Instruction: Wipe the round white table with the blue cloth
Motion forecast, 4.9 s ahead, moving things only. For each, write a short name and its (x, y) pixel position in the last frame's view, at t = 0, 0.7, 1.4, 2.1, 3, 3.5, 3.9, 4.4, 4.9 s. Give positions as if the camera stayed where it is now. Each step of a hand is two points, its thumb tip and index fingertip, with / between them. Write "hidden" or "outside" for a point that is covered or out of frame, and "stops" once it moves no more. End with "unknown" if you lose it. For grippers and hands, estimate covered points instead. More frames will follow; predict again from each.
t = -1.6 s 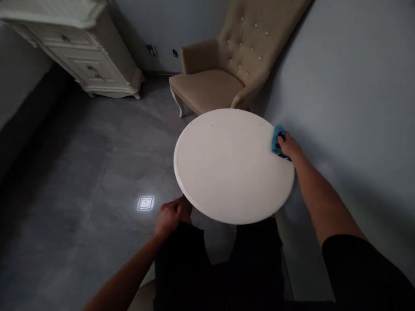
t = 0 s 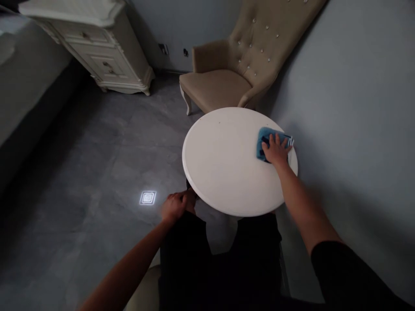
blue cloth: (273, 145) (239, 189) (211, 176) (278, 137) (219, 191) (218, 161) (274, 194) (269, 126) (188, 140)
right hand: (262, 143)/(270, 135) (229, 195)/(228, 177) (200, 184)/(200, 165) (270, 133)/(279, 128) (210, 203)/(207, 183) (206, 165)/(212, 150) (262, 195)/(264, 179) (263, 118)/(272, 117) (175, 145)/(178, 141)

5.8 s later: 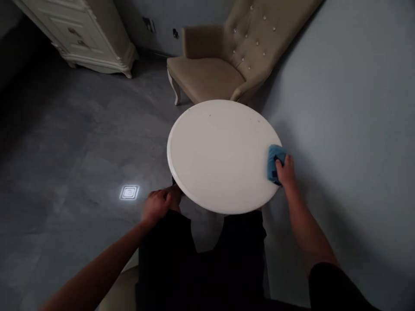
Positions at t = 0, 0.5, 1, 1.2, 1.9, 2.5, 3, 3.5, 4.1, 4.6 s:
blue cloth: (278, 164) (231, 106) (175, 170) (209, 200) (279, 148) (181, 118) (267, 141) (172, 157) (280, 173) (190, 187)
right hand: (278, 160)/(285, 153) (225, 99)/(230, 97) (161, 180)/(157, 166) (203, 220)/(189, 205) (282, 139)/(281, 142) (167, 113)/(178, 103) (263, 135)/(272, 132) (159, 156)/(167, 139) (279, 170)/(289, 165) (177, 197)/(185, 173)

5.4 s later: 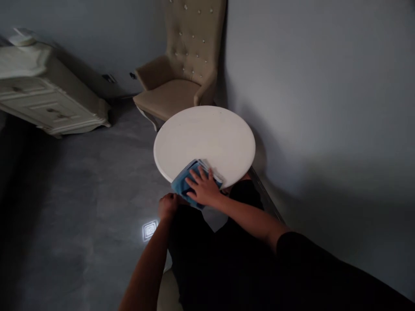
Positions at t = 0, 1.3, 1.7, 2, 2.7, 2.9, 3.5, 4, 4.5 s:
blue cloth: (196, 182) hidden (170, 121) (163, 164) (244, 136) (232, 117) (156, 144) (223, 175) hidden
left hand: (176, 194)/(177, 197) (172, 194)/(176, 194) stops

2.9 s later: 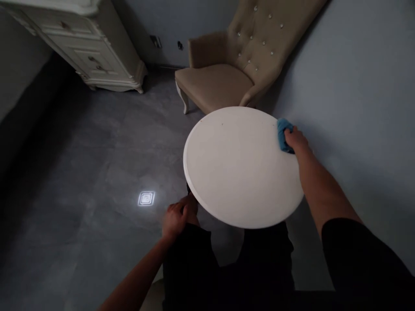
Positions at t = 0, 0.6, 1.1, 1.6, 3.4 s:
blue cloth: (287, 136) (191, 142) (263, 215) hidden hidden
right hand: (286, 129)/(292, 129) (181, 145)/(182, 138) (256, 225)/(250, 207) unknown

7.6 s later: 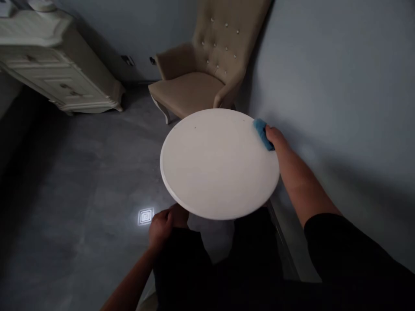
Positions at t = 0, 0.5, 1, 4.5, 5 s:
blue cloth: hidden hidden (234, 228) (292, 227) (230, 196)
left hand: (171, 212)/(174, 212) (173, 216)/(175, 215) (162, 226)/(167, 222) (160, 219)/(163, 218) (158, 221)/(163, 220)

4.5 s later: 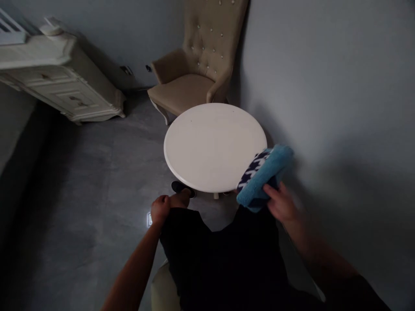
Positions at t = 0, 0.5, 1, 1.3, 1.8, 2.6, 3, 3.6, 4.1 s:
blue cloth: (264, 177) (222, 171) (186, 141) (187, 114) (183, 174) (208, 120) (216, 171) (224, 111) (235, 165)
left hand: (167, 197)/(170, 197) (166, 199)/(170, 199) (163, 199)/(166, 200) (162, 197)/(166, 199) (169, 197)/(171, 202) (169, 194)/(172, 197) (174, 193)/(176, 194) (170, 194)/(173, 196) (174, 193)/(175, 196)
right hand: (261, 185)/(259, 177) (212, 191)/(208, 174) (179, 151)/(175, 142) (175, 114)/(177, 109) (179, 190)/(168, 184) (198, 126)/(197, 117) (213, 187)/(201, 177) (214, 113)/(214, 104) (229, 179)/(224, 167)

